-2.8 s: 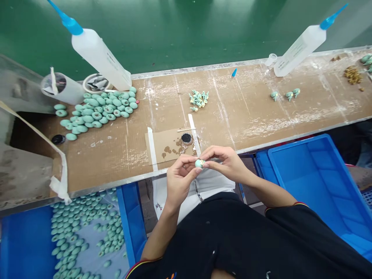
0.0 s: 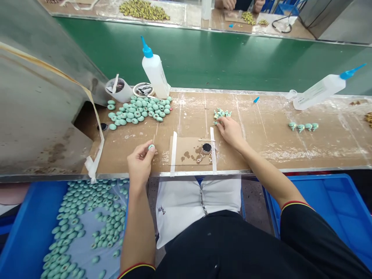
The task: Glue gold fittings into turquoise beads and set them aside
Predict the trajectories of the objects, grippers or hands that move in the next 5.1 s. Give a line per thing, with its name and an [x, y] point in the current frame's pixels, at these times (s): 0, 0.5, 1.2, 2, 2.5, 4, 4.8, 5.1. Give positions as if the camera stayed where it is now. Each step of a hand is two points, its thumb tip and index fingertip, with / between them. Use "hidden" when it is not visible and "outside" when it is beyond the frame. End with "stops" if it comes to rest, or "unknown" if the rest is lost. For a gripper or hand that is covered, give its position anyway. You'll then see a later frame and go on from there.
turquoise bead: [151, 148] [156, 156] [166, 163] [172, 166] [177, 167] [193, 170] [199, 171] [199, 172]
small gold fitting: hidden [215, 126] [216, 128] [208, 147] [207, 148] [199, 167] [203, 170] [203, 171]
left hand: [155, 146]/[154, 141] [159, 155]/[155, 151] [168, 164]/[167, 158] [179, 166]/[178, 160] [183, 167]/[182, 162] [197, 172]/[199, 164] [207, 173]/[204, 171] [207, 174]/[203, 173]
right hand: [217, 125]/[215, 124] [223, 126]/[217, 128] [216, 130]/[216, 130] [210, 146]/[206, 148] [208, 146]/[205, 149] [201, 168]/[197, 168] [201, 171]/[206, 175] [200, 173]/[206, 177]

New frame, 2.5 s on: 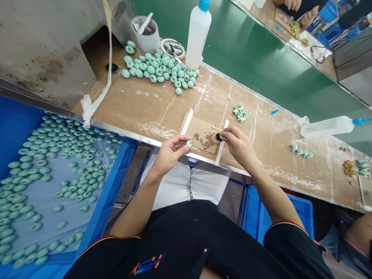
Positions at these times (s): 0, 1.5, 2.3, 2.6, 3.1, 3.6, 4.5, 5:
turquoise bead: [189, 143] [209, 152] [214, 155] [213, 156] [227, 151] [285, 147] [290, 149] [290, 149]
small gold fitting: [220, 137] [213, 151] [216, 156] [215, 157] [228, 154] hidden hidden hidden
left hand: [195, 146]/[192, 141] [211, 155]/[212, 148] [220, 160]/[215, 156] [219, 160]/[213, 158] [229, 155]/[222, 147] [202, 139]/[196, 138] [185, 102]/[187, 101] [191, 136]/[188, 133]
right hand: [222, 135]/[216, 137] [213, 153]/[210, 151] [213, 156]/[215, 162] [211, 157]/[214, 163] [220, 157]/[218, 151] [282, 146]/[283, 145] [265, 141]/[267, 136] [240, 123]/[236, 121]

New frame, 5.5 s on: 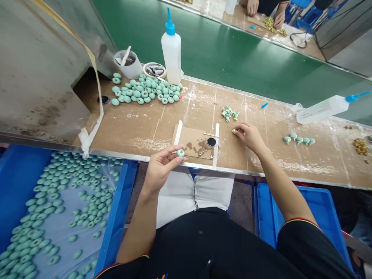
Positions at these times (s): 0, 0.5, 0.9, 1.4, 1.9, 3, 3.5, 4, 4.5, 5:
turquoise bead: [181, 153] [186, 153] [184, 154] [185, 155] [183, 156] [197, 162] [198, 163] [200, 170] [209, 169] [271, 136]
small gold fitting: [234, 131] [222, 138] [214, 141] [213, 142] [213, 142] [203, 162] [202, 164] [203, 170] [211, 171] hidden
left hand: [185, 157]/[183, 147] [190, 157]/[188, 150] [190, 157]/[189, 151] [192, 159]/[190, 152] [190, 157]/[190, 152] [203, 166]/[201, 158] [203, 167]/[201, 159] [209, 176]/[201, 175] [214, 177]/[206, 168] [206, 166]/[201, 164]
right hand: [233, 131]/[233, 132] [221, 139]/[222, 139] [214, 140]/[213, 142] [213, 141]/[210, 143] [213, 141]/[211, 143] [201, 162]/[202, 163] [200, 165]/[202, 165] [200, 171]/[204, 177] [208, 174]/[204, 168] [267, 138]/[267, 137]

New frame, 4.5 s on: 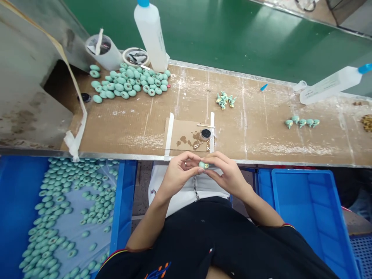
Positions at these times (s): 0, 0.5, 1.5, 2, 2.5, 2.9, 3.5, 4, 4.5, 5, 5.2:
turquoise bead: [202, 165] [270, 123] [286, 120] stops
turquoise bead: hidden hidden hidden [153, 113] [165, 141] [168, 145] [170, 147] [176, 149] [175, 153] stops
small gold fitting: hidden hidden hidden hidden hidden hidden [228, 115] [220, 125] [209, 133] stops
left hand: [209, 171]/[202, 162] [202, 160]/[197, 158] [155, 96]/[155, 91] [155, 115]/[154, 109] [170, 142]/[164, 136] [172, 146]/[171, 139] [174, 149]/[172, 143] [181, 153]/[178, 145] [181, 156]/[178, 148] stops
right hand: [203, 168]/[199, 163] [267, 125]/[267, 123] [276, 122]/[273, 120] [223, 110]/[217, 108] [222, 118]/[219, 119] [221, 119]/[216, 119] [228, 112]/[227, 113] [220, 126]/[219, 126] [210, 133]/[207, 134] stops

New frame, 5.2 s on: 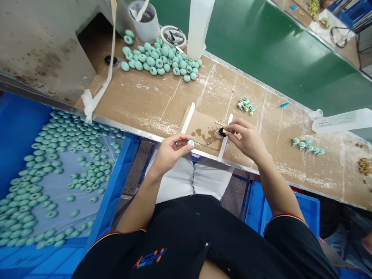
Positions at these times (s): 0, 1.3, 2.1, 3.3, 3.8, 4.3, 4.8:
turquoise bead: [191, 143] [211, 149] [215, 154] [271, 144] [291, 137] stops
small gold fitting: [224, 132] [214, 148] [215, 155] hidden hidden hidden hidden
left hand: [197, 146]/[194, 140] [215, 154]/[213, 145] [221, 161]/[212, 157] [218, 155]/[215, 150] [193, 118]/[193, 119] [187, 85]/[190, 83] [187, 117]/[186, 106]
right hand: [225, 131]/[223, 132] [214, 150]/[211, 148] [212, 155]/[215, 160] [259, 146]/[260, 145] [285, 136]/[292, 136] [275, 136]/[277, 130] [248, 115]/[243, 112]

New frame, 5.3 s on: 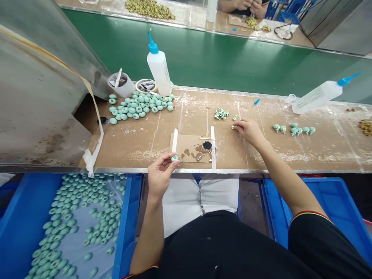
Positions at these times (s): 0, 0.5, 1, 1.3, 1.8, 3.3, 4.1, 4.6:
turquoise bead: [175, 158] [180, 159] [181, 161] [182, 164] [181, 165] [193, 165] [197, 168] [200, 174]
small gold fitting: [234, 127] [233, 129] [222, 136] [211, 144] [210, 144] [198, 163] [200, 168] [202, 174]
left hand: [179, 159]/[175, 154] [184, 162]/[181, 155] [184, 164]/[181, 158] [187, 167]/[184, 160] [184, 168]/[183, 161] [196, 168]/[195, 161] [200, 171]/[198, 163] [207, 177]/[202, 175]
right hand: [233, 127]/[231, 128] [233, 130]/[233, 131] [222, 138]/[223, 138] [212, 146]/[211, 146] [210, 146]/[209, 147] [197, 166]/[195, 164] [198, 170]/[198, 169] [200, 174]/[205, 180]

